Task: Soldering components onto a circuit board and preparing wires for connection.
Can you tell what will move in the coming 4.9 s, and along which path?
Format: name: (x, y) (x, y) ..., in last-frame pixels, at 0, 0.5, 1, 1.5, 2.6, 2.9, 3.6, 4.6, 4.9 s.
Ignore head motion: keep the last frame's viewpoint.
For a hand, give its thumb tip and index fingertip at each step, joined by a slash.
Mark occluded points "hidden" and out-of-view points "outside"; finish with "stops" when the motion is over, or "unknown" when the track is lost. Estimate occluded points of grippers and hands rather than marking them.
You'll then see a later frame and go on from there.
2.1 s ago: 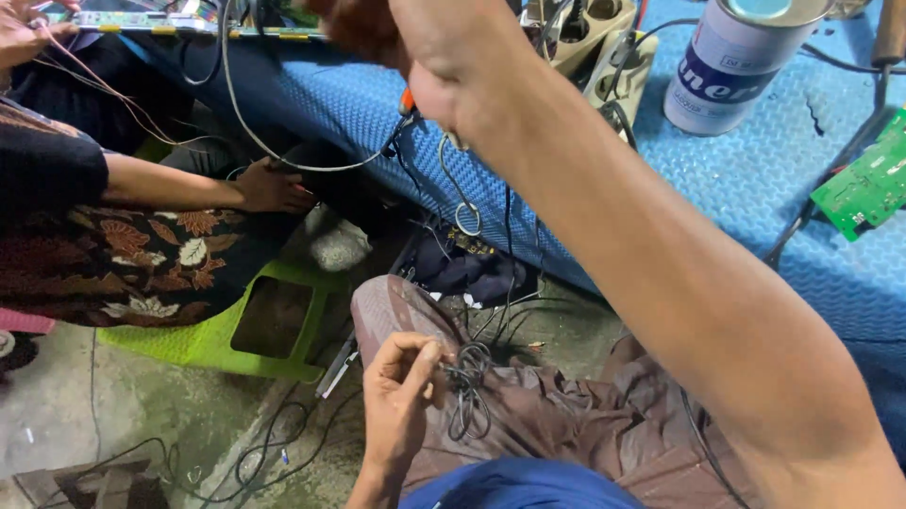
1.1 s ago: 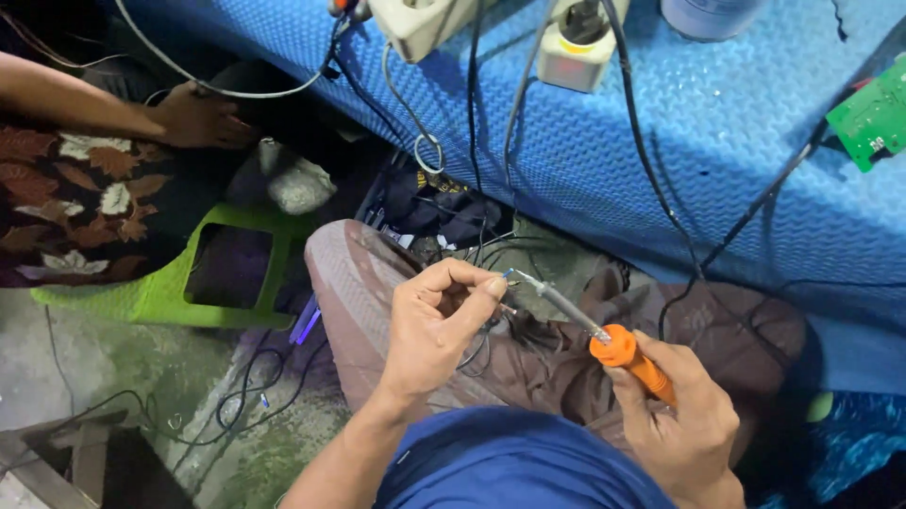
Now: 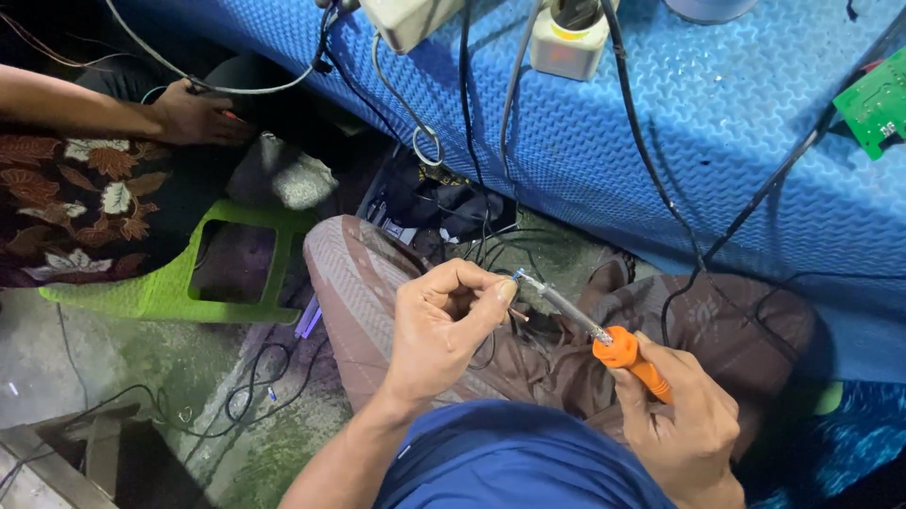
orange-handled soldering iron: (607, 341) (610, 342) (613, 345) (612, 350) (621, 356) (621, 357) (660, 356) (608, 343) (608, 344)
thin black cable with blue wire end: (498, 311) (503, 311) (507, 318) (525, 343) (530, 319) (532, 320) (544, 324) (582, 353) (582, 355)
left hand: (508, 288)/(509, 294) (515, 291)/(514, 295) (520, 294)/(517, 308) (518, 314)/(519, 330) (533, 307)/(533, 305) (537, 311)/(535, 307) (550, 318)/(549, 320) (587, 347)/(588, 348) (587, 360)/(588, 360)
right hand: (617, 368)/(648, 344) (621, 369)/(650, 348) (624, 372)/(652, 352) (618, 376)/(646, 350) (625, 383)/(657, 362) (625, 384)/(655, 365) (634, 383)/(665, 357) (607, 360)/(607, 339) (610, 365)/(611, 344)

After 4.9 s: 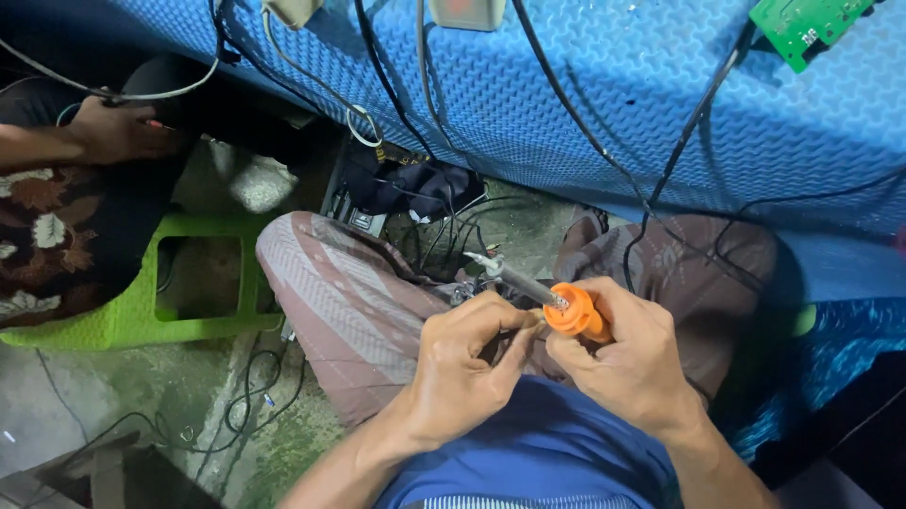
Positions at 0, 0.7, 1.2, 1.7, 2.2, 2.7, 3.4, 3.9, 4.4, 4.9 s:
orange-handled soldering iron: (561, 304) (638, 275) (593, 320) (589, 319) (588, 320) (598, 319) (592, 325) (605, 320) (595, 326) (586, 327)
thin black cable with blue wire end: (532, 320) (493, 295) (480, 303) (480, 308) (486, 311) (490, 313) (490, 312) (492, 307) (486, 300) (487, 296)
left hand: (532, 325)/(534, 325) (488, 290)/(486, 293) (479, 269)/(482, 269) (478, 274)/(479, 282) (486, 279)/(483, 292) (487, 278)/(487, 290) (488, 277)/(487, 290) (477, 264)/(492, 274) (481, 270)/(485, 279) (482, 276)/(485, 275)
right hand: (565, 324)/(563, 304) (624, 311)/(645, 294) (601, 344)/(618, 316) (597, 342)/(616, 316) (595, 344)/(616, 319) (606, 342)/(620, 321) (601, 349)/(617, 327) (609, 341)/(629, 320) (599, 346)/(621, 326) (594, 349)/(613, 330)

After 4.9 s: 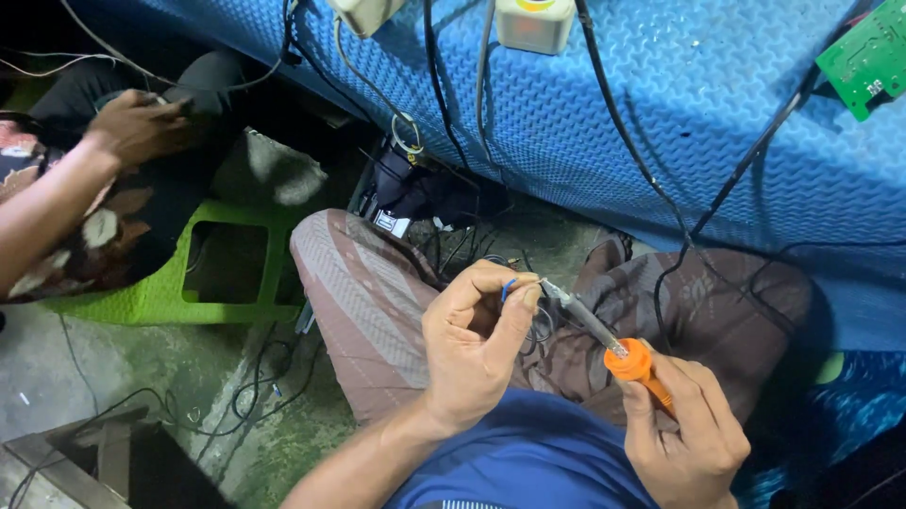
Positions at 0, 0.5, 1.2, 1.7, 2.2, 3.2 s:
orange-handled soldering iron: (620, 352) (617, 357) (699, 362) (651, 327) (623, 332) (759, 296)
thin black cable with blue wire end: (532, 311) (530, 303) (539, 307) (571, 317) (574, 337) (375, 324)
left hand: (529, 291)/(532, 290) (535, 297)/(536, 291) (557, 303)/(561, 300) (580, 321)/(576, 333) (580, 338)/(581, 342) (370, 235)/(377, 253)
right hand: (627, 374)/(648, 358) (618, 381)/(645, 368) (644, 368)/(656, 353) (602, 327)/(600, 312) (610, 346)/(601, 329) (690, 291)/(701, 286)

